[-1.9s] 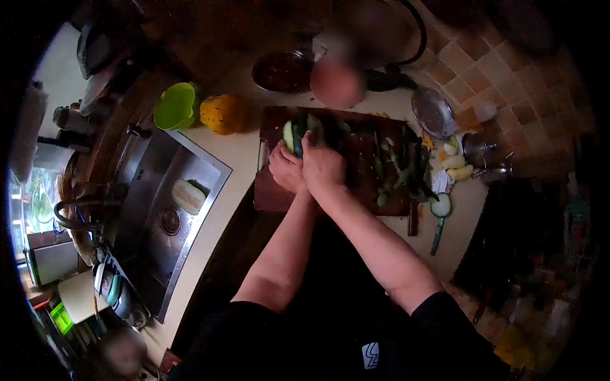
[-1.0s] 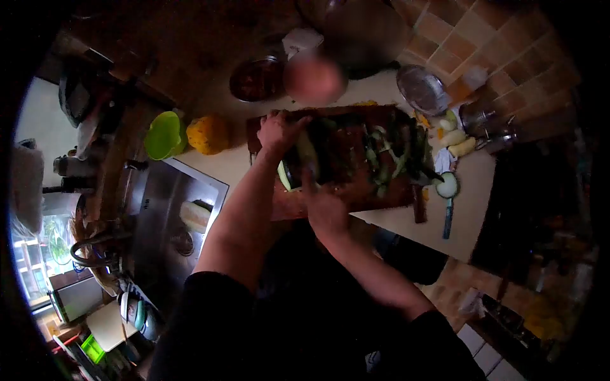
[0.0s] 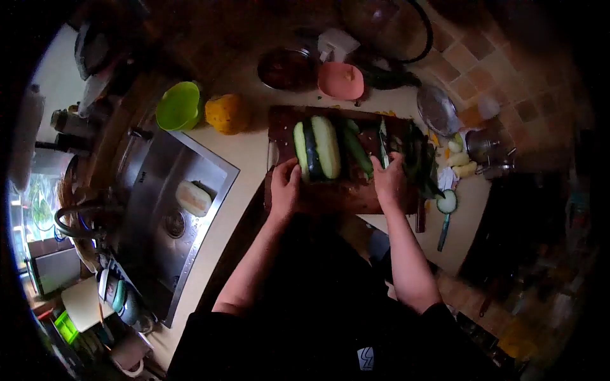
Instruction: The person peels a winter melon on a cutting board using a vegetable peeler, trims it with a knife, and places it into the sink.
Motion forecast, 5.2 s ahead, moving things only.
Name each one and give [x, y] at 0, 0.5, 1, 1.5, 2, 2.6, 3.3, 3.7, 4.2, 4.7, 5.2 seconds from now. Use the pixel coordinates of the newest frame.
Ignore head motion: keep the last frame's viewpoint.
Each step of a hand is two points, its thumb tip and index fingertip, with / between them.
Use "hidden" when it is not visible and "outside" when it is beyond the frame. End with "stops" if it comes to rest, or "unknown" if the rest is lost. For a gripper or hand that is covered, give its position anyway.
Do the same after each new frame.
large winter melon piece: [317, 148] [304, 142] [311, 137] [317, 148] [323, 160] [320, 163] [320, 155] [329, 146] [336, 134] [341, 139] [343, 141]
vegetable peeler with pale green handle: [384, 152] [307, 119] [310, 128] [317, 155] [332, 185] [346, 217] [399, 167] [360, 147] [313, 137] [312, 135] [315, 143]
left hand: [296, 168]/[296, 163] [326, 176]/[292, 150] [322, 165]/[293, 146] [298, 169]/[293, 141] [345, 133]/[349, 121] [343, 131]/[335, 126] [294, 157]/[293, 155] [330, 183]/[324, 173] [319, 100]/[319, 98] [346, 115]/[350, 121] [347, 112]/[348, 122]
right hand: [372, 153]/[385, 150] [307, 134]/[315, 123] [309, 154]/[313, 130] [325, 181]/[323, 154] [318, 183]/[318, 158] [339, 239]/[349, 222] [388, 169]/[398, 169] [347, 147]/[355, 141] [323, 148]/[325, 132] [323, 149]/[324, 133] [330, 160]/[325, 139]

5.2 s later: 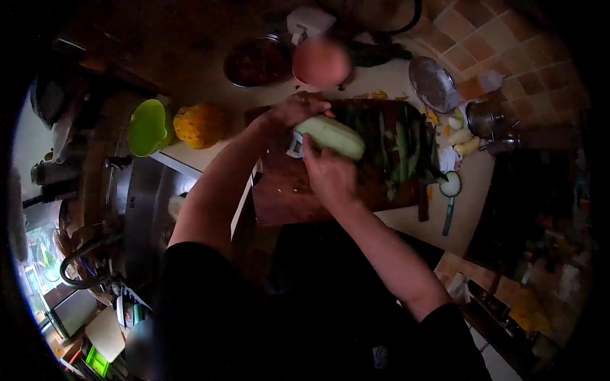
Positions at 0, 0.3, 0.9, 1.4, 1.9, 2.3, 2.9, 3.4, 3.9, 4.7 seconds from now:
large winter melon piece: [330, 138] [330, 139] [329, 138] [327, 138] [321, 138] [337, 141] [337, 152] [333, 152] [346, 156] [349, 149]
vegetable peeler with pale green handle: [298, 146] [299, 147] [299, 148] [298, 147] [334, 161] [346, 165] [363, 168] [381, 204] [367, 165] [362, 172]
left hand: [330, 104]/[333, 115] [330, 109]/[329, 117] [278, 155]/[301, 121] [293, 157]/[318, 116] [294, 156]/[316, 114] [314, 143]/[336, 124] [315, 149]/[326, 127] [310, 164]/[318, 129] [328, 171]/[350, 131] [329, 168]/[345, 125]
right hand: [317, 162]/[309, 139] [317, 164]/[307, 138] [312, 160]/[306, 137] [317, 163]/[307, 139] [343, 177]/[343, 153] [354, 179]/[355, 158] [367, 182]/[376, 160] [376, 215]/[388, 198] [367, 177]/[372, 169] [355, 186]/[364, 179]

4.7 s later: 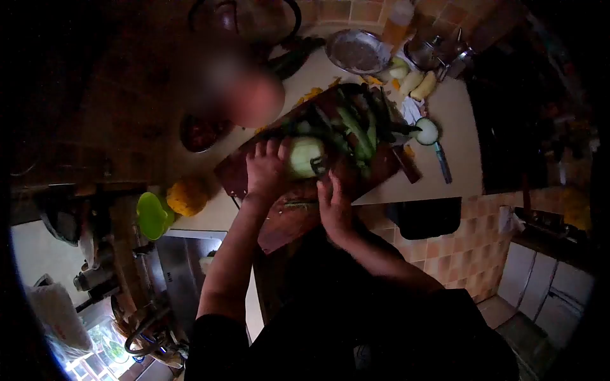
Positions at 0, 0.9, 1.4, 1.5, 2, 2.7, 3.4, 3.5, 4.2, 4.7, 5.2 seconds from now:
large winter melon piece: [299, 157] [280, 184] [265, 181] [266, 181] [264, 180] [267, 181] [266, 178] [265, 179] [248, 194] [244, 197] [251, 195]
vegetable peeler with pale green handle: [321, 170] [310, 176] [286, 176] [276, 167] [271, 159] [300, 205] [310, 209] [309, 208] [269, 172] [233, 166] [246, 172]
left hand: [294, 181]/[285, 140] [260, 194]/[266, 170] [255, 170]/[232, 166] [255, 170]/[235, 165] [253, 171]/[235, 165] [252, 172]/[235, 168] [278, 170]/[234, 166] [278, 170]/[235, 166] [245, 182]/[223, 175] [240, 186]/[218, 180] [248, 185]/[225, 180]
right hand: [319, 186]/[329, 174] [318, 182]/[319, 175] [293, 184]/[290, 178] [284, 172]/[279, 163] [280, 168]/[275, 158] [308, 217]/[304, 201] [323, 194]/[315, 191] [317, 199]/[309, 197] [272, 176]/[273, 164] [244, 173]/[238, 162] [260, 181]/[252, 166]

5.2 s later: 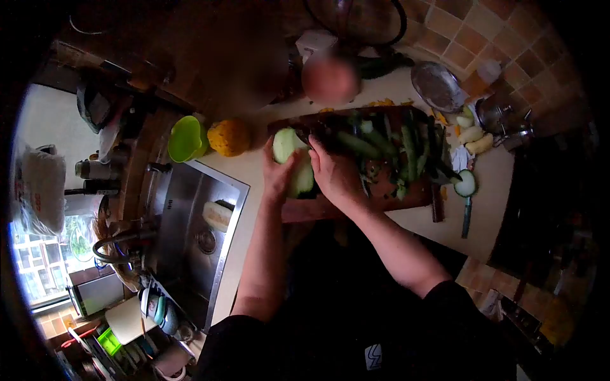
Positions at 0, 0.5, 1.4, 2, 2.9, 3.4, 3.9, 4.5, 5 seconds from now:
large winter melon piece: [294, 163] [294, 159] [304, 137] [300, 137] [298, 138] [298, 138] [297, 139] [319, 149] [319, 149]
vegetable peeler with pale green handle: [305, 138] [322, 186] [336, 170] [342, 155] [352, 159] [388, 163] [394, 162] [401, 177] [410, 205]
left hand: [297, 152]/[276, 139] [297, 147]/[275, 138] [306, 125]/[268, 129] [298, 121]/[265, 132] [292, 121]/[264, 133] [291, 125]/[263, 135] [290, 124]/[265, 132] [390, 149]/[393, 157] [394, 186]/[400, 185]
right hand: [313, 152]/[313, 136] [328, 201]/[331, 183] [336, 195]/[339, 176] [344, 171]/[347, 155] [362, 164]/[349, 164] [396, 161]/[383, 170] [400, 167]/[391, 181] [412, 189]/[397, 206] [418, 215]/[400, 228]

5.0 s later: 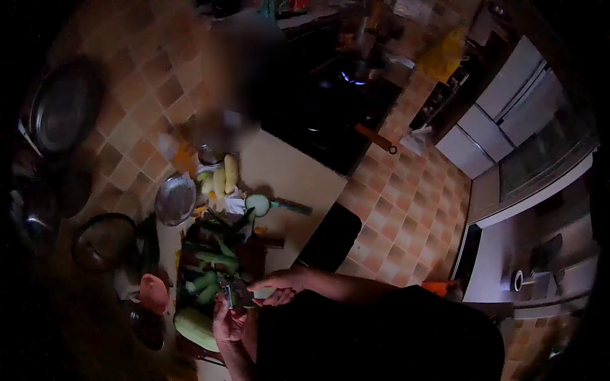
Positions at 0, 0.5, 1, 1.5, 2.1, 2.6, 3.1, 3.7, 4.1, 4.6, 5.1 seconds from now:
large winter melon piece: [196, 329] [196, 329] [196, 329] [196, 329] [198, 333] [211, 342] [209, 345] [207, 344] [207, 348] [202, 342] [203, 337]
vegetable peeler with pale green handle: [240, 293] [243, 301] [224, 295] [226, 298] [233, 276] [229, 323] [212, 341] [220, 328] [205, 335] [187, 317] [204, 314]
left hand: [224, 300]/[230, 289] [223, 300]/[227, 292] [222, 303]/[216, 294] [223, 311]/[211, 300] [200, 308]/[173, 293] [196, 337]/[176, 343] [187, 341]/[175, 354] [185, 341]/[175, 354] [181, 351]/[180, 363] [201, 352]/[189, 362] [209, 348]/[190, 338]
right hand: [249, 289]/[260, 304] [251, 292]/[263, 309] [233, 289]/[244, 306] [229, 294]/[242, 307] [238, 275]/[246, 286] [230, 324]/[238, 321] [214, 341]/[206, 331] [222, 328]/[222, 318] [207, 333]/[216, 324] [190, 321]/[195, 322] [208, 321]/[211, 314]

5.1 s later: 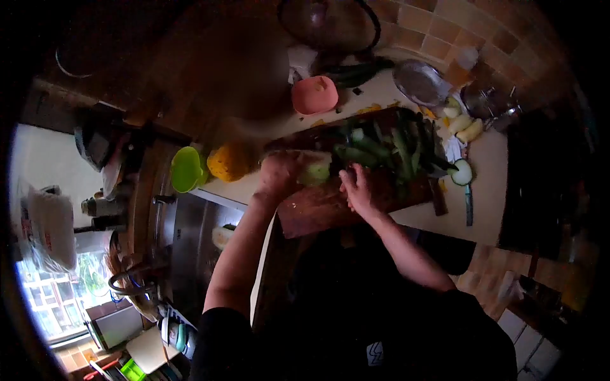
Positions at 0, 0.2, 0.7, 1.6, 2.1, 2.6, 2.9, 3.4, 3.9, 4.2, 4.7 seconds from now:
large winter melon piece: [303, 169] [306, 165] [310, 159] [307, 158] [300, 171] [300, 168] [318, 177] [334, 188] [332, 186] [331, 186] [337, 181]
vegetable peeler with pale green handle: [344, 165] [338, 158] [341, 152] [337, 169] [355, 151] [329, 168] [358, 168] [352, 178] [350, 179] [352, 183] [373, 199]
left hand: [301, 184]/[302, 159] [313, 182]/[310, 155] [316, 172]/[309, 151] [319, 175]/[307, 145] [291, 186]/[302, 171] [301, 167]/[295, 160] [314, 177]/[311, 152] [331, 199]/[329, 166] [333, 189]/[337, 159] [331, 191]/[334, 164] [335, 181]/[344, 156]
right hand: [342, 173]/[346, 171] [338, 170]/[344, 157] [340, 163]/[345, 152] [333, 177]/[339, 168] [350, 160]/[354, 171] [319, 184]/[325, 180] [353, 173]/[354, 177] [363, 190]/[358, 174] [363, 189]/[357, 176] [366, 195]/[359, 180] [387, 215]/[381, 203]

